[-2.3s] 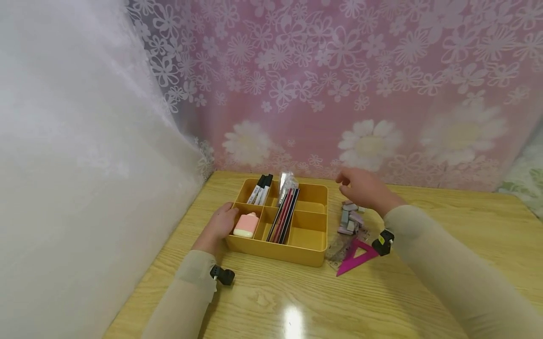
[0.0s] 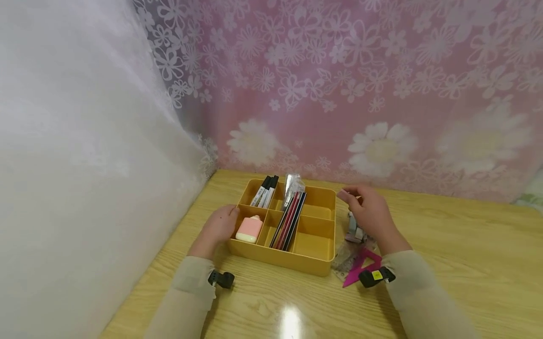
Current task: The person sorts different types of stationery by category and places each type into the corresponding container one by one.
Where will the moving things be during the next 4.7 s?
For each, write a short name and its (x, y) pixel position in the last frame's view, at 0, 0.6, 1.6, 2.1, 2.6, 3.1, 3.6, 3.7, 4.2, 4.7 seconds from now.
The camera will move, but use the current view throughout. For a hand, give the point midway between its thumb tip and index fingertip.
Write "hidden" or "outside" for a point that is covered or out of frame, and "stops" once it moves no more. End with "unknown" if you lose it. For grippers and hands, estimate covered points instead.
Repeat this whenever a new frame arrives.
dusty pink eraser: (344, 196) (312, 212) hidden hidden hidden hidden hidden hidden hidden hidden
light blue eraser: (352, 223) hidden (353, 221) (350, 217) (341, 203) (332, 205) (318, 210) stops
right hand: (345, 192) (341, 195) (354, 224) (351, 217) (344, 203) (337, 204) (352, 203) (355, 204) (358, 211) (357, 212)

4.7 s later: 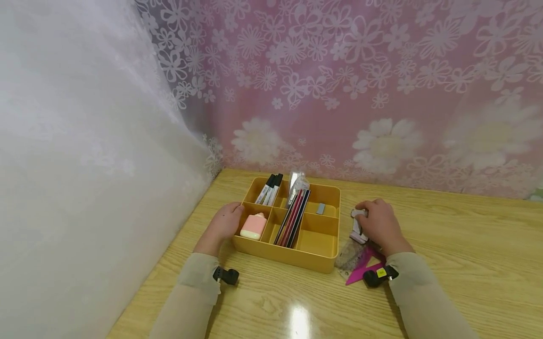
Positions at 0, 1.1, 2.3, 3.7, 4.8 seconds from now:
pale grey-blue eraser: (358, 213) (336, 201) (315, 213) stops
right hand: (362, 211) (338, 200) (381, 196) (367, 203) (341, 202)

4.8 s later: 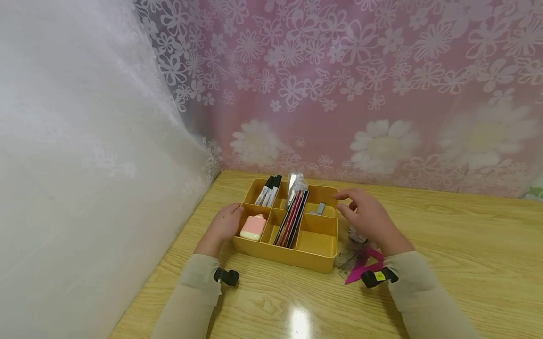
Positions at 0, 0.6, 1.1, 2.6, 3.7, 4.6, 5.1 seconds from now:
light grey eraser: (354, 226) (354, 226) (353, 222) (342, 204) (326, 212) stops
right hand: (339, 201) (352, 206) (350, 221) (342, 202) (368, 209) (363, 224) (363, 222)

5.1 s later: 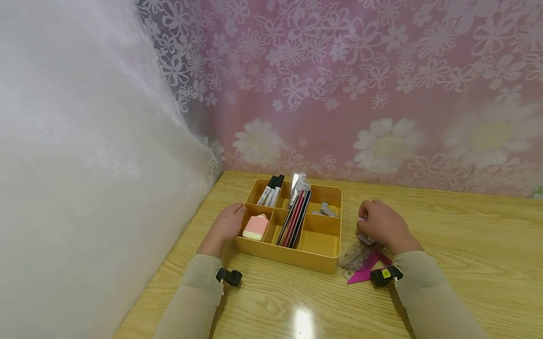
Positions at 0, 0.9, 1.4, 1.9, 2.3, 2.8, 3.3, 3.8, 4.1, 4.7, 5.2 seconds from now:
lavender eraser: (361, 221) (341, 207) hidden hidden hidden hidden hidden hidden hidden hidden hidden
pale lilac eraser: hidden hidden hidden (370, 230) (370, 230) (368, 230) (358, 208) (342, 208) (338, 210) hidden hidden
right hand: (367, 222) (344, 206) (347, 203) (369, 212) (374, 225) (374, 228) (361, 210) (344, 209) (341, 209) (362, 217) (370, 238)

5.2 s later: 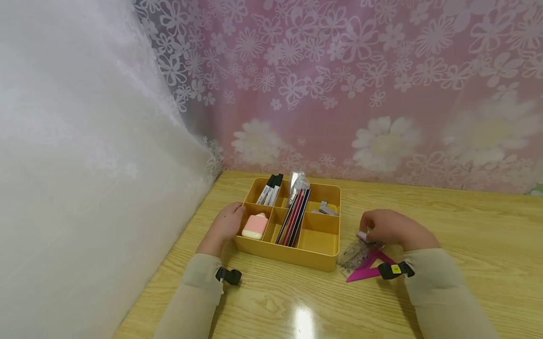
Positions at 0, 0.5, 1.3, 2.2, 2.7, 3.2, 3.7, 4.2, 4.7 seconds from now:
beige eraser: (369, 232) (363, 218) (337, 204) hidden hidden hidden hidden hidden hidden
mauve eraser: hidden hidden hidden (377, 237) (377, 237) (375, 236) (373, 234) (363, 218) (353, 207)
right hand: (369, 236) (362, 220) (336, 206) (357, 201) (368, 214) (377, 238) (376, 234) (364, 221) (352, 206)

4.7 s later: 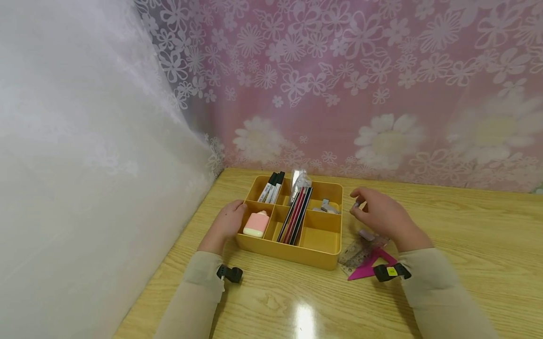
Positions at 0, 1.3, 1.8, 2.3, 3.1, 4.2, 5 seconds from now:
mauve eraser: (356, 205) (339, 203) hidden hidden hidden hidden hidden
pink-lilac eraser: (367, 234) (367, 234) (367, 234) (367, 234) (362, 226) (348, 208) (344, 202)
right hand: (355, 204) (340, 206) (344, 206) (356, 213) (362, 232) (351, 208) (345, 202)

